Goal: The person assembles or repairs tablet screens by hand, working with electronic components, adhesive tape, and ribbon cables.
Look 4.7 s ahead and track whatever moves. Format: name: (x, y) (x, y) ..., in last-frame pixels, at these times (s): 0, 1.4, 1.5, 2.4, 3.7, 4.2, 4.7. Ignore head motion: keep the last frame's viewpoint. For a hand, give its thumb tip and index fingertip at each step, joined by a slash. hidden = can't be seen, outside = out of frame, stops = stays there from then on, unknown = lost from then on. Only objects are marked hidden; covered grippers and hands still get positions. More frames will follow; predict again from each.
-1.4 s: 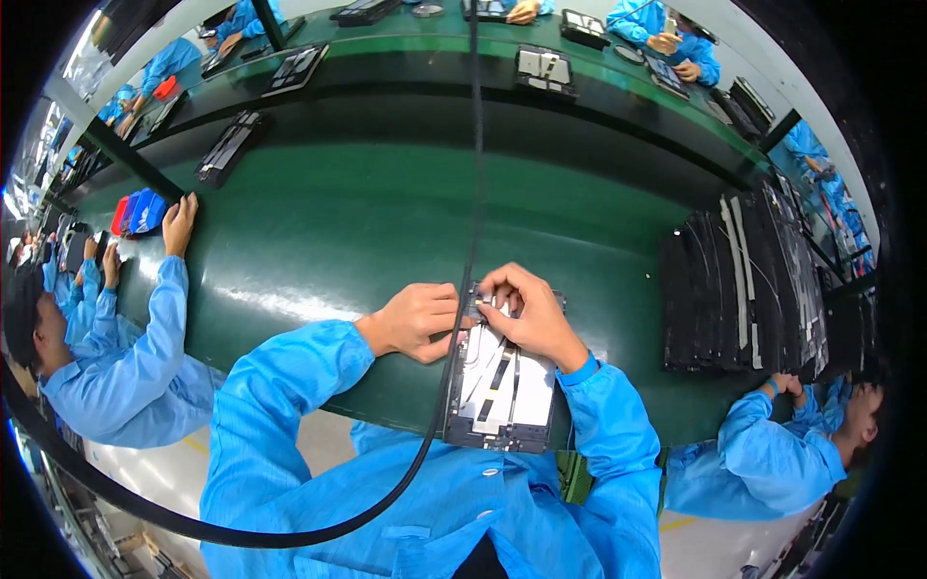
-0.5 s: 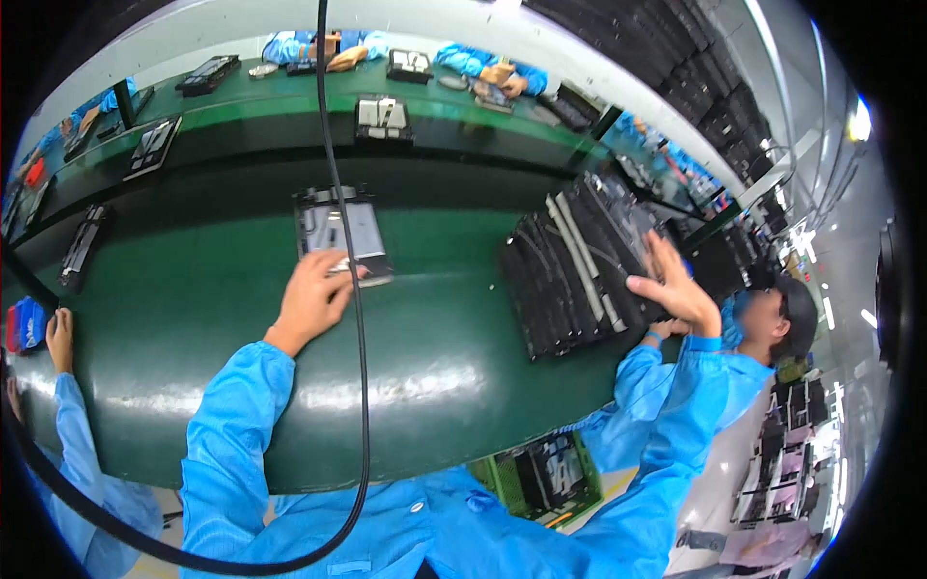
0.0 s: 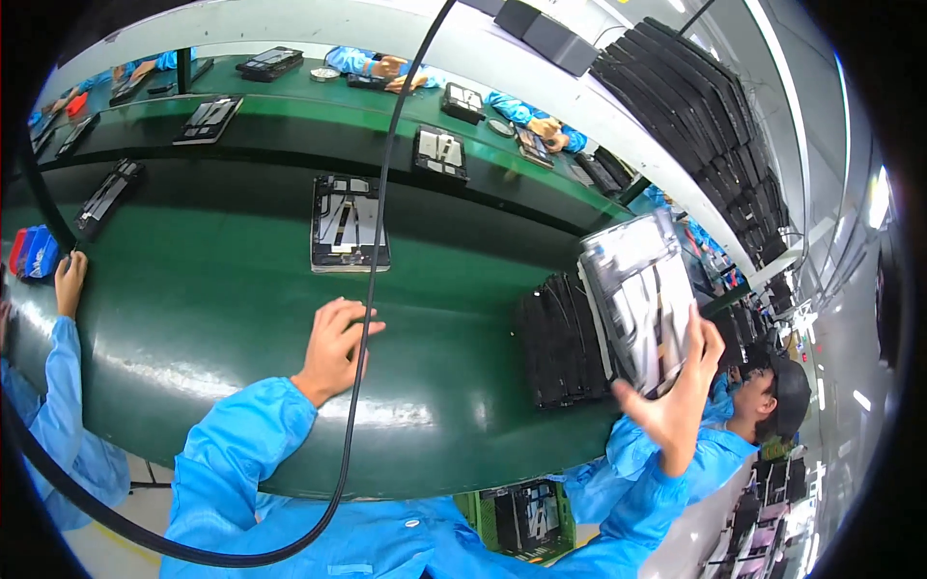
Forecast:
black tablet screen assembly with ribbon cables: (637, 301) (393, 424) stops
left hand: (357, 341)/(377, 323) (357, 389)/(383, 342) (358, 390)/(383, 342) (359, 390)/(387, 342) (364, 401)/(369, 380) (372, 406)/(384, 391) (402, 448)/(428, 424)
right hand: (614, 388)/(694, 308) (391, 369)/(395, 362) (390, 367)/(397, 362) (390, 376)/(398, 372) (399, 395)/(406, 393) (432, 395)/(439, 393) (439, 397)/(446, 393)

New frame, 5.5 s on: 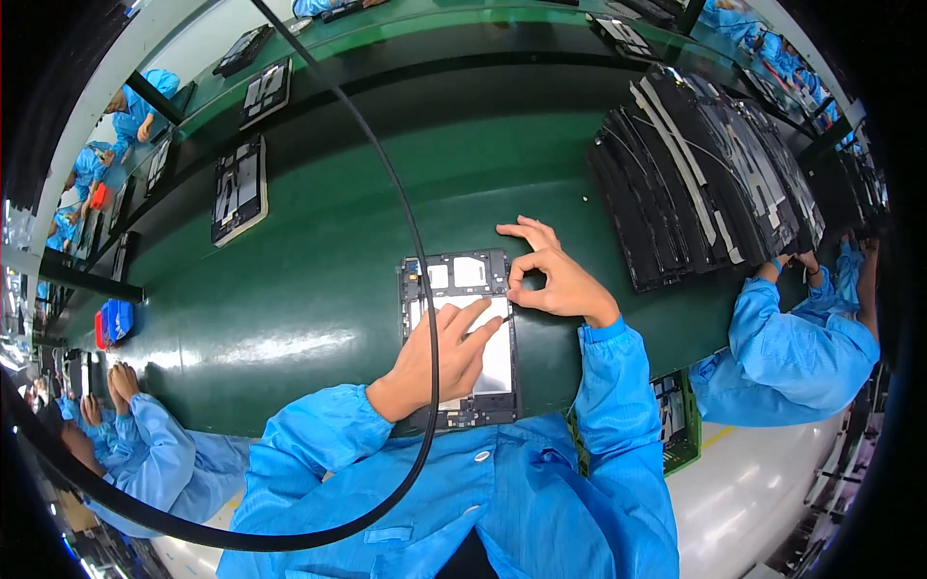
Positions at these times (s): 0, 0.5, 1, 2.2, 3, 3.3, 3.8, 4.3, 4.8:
left hand: (473, 348)/(500, 320) (491, 345)/(497, 323) (482, 345)/(481, 331) (480, 333)/(470, 325) (473, 335)/(461, 332) (456, 349)/(447, 345) (418, 356)/(425, 341) (399, 334)/(391, 318) (418, 351)/(394, 320)
right hand: (512, 301)/(518, 293) (515, 303)/(522, 295) (488, 277)/(498, 271) (490, 285)/(468, 247) (498, 293)/(464, 245) (496, 292)/(471, 246) (503, 283)/(473, 242) (503, 261)/(484, 230) (424, 371)/(414, 353)

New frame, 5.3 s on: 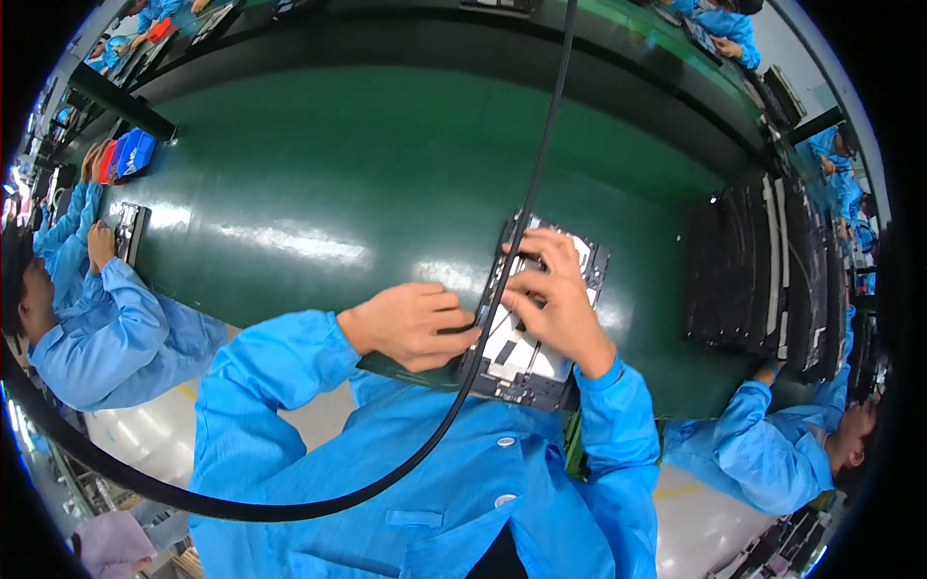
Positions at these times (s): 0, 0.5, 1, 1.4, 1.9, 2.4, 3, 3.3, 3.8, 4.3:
left hand: (452, 345)/(475, 328) (452, 339)/(475, 321) (456, 332)/(475, 317) (459, 315)/(479, 301) (459, 309)/(481, 297) (458, 307)/(477, 296) (458, 302)/(478, 291) (462, 298)/(482, 289) (463, 300)/(479, 290) (469, 290)/(481, 278)
right hand: (501, 299)/(506, 290) (501, 292)/(501, 279) (502, 288)/(499, 277) (497, 285)/(503, 277) (495, 286)/(502, 278) (497, 279)/(502, 269) (496, 271)/(499, 261) (497, 263)/(497, 255) (501, 254)/(496, 249) (501, 249)/(496, 244)

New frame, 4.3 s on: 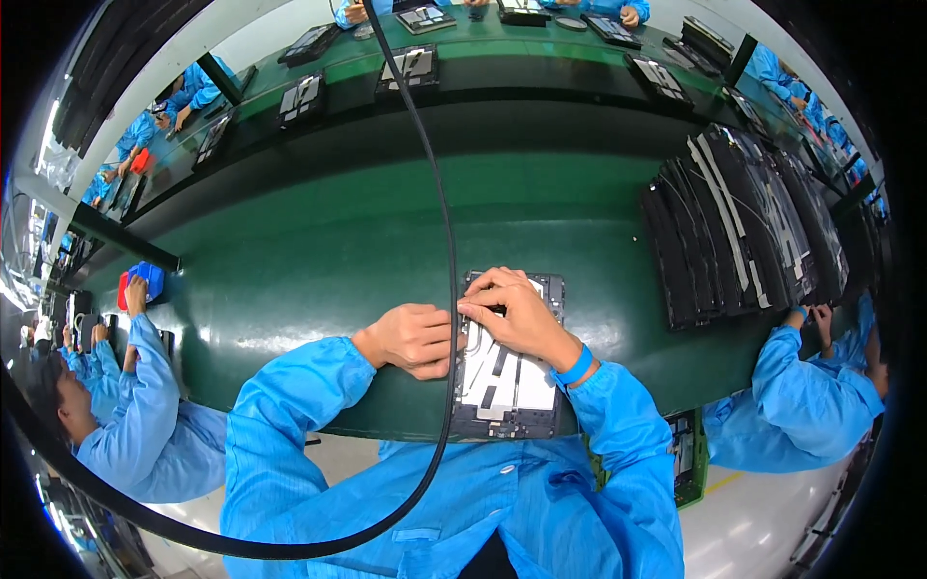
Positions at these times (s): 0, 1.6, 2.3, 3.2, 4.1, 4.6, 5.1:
black tablet screen assembly with ribbon cables: (508, 356) (510, 357) (512, 356) (511, 355) (457, 153) (440, 152) (409, 158)
black tablet screen assembly with ribbon cables: hidden hidden hidden hidden (746, 196) (775, 162) (618, 228)
left hand: (451, 353)/(459, 340) (450, 349)/(463, 332) (459, 339)/(468, 318) (466, 332)/(472, 316) (447, 200)/(461, 180) (430, 207)/(445, 191) (430, 256)/(437, 226)
right hand: (465, 310)/(462, 307) (469, 306)/(468, 299) (480, 302)/(475, 292) (494, 283)/(490, 259) (740, 287)/(778, 215) (795, 256)/(810, 231) (622, 323)/(635, 287)

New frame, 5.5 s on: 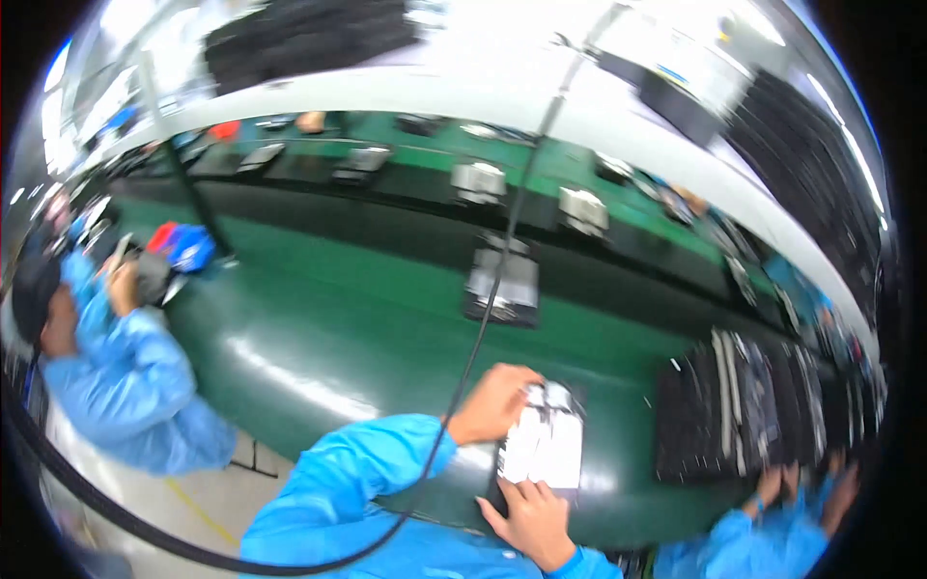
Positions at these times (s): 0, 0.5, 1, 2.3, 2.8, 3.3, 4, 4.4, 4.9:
black tablet screen assembly with ribbon cables: (542, 441) (535, 456) (517, 458) (521, 474) stops
left hand: (526, 400)/(540, 379) (516, 404)/(534, 371) (517, 422)/(546, 397) (488, 448)/(531, 406) (489, 450)/(532, 405) (483, 450)/(529, 408) (485, 443)/(502, 418) (488, 466)/(496, 445) (491, 465)/(497, 444)
right hand: (493, 498)/(512, 476) (535, 415)/(545, 391) (539, 421)/(546, 418) (529, 424)/(536, 421) (528, 426)/(535, 424) (525, 432)/(533, 429) (533, 456)/(536, 449) (533, 455)/(536, 449) (541, 442)/(548, 438)

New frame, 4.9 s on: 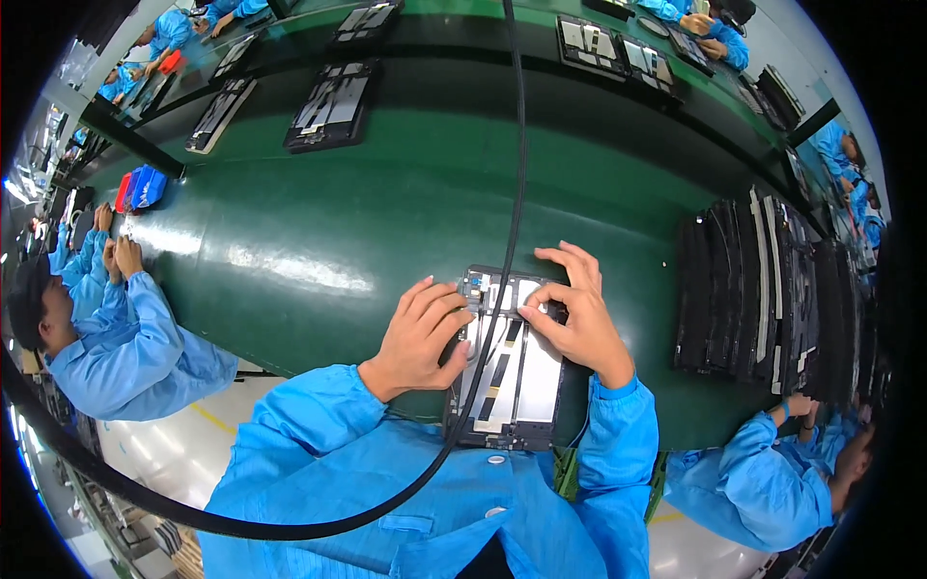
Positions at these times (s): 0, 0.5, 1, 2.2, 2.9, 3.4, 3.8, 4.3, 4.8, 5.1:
left hand: (464, 346)/(470, 319) (495, 385)/(508, 365) (519, 407)/(541, 385) (521, 388)/(525, 359) (516, 370)/(548, 326) stops
right hand: (526, 316)/(535, 311) (560, 332)/(567, 326) (575, 347)/(579, 340) (561, 332)/(565, 321) (564, 326)/(568, 318) (552, 303)/(561, 296) (544, 299)/(556, 294) (534, 297)/(541, 290) (554, 326)/(545, 264) (553, 330)/(542, 274)

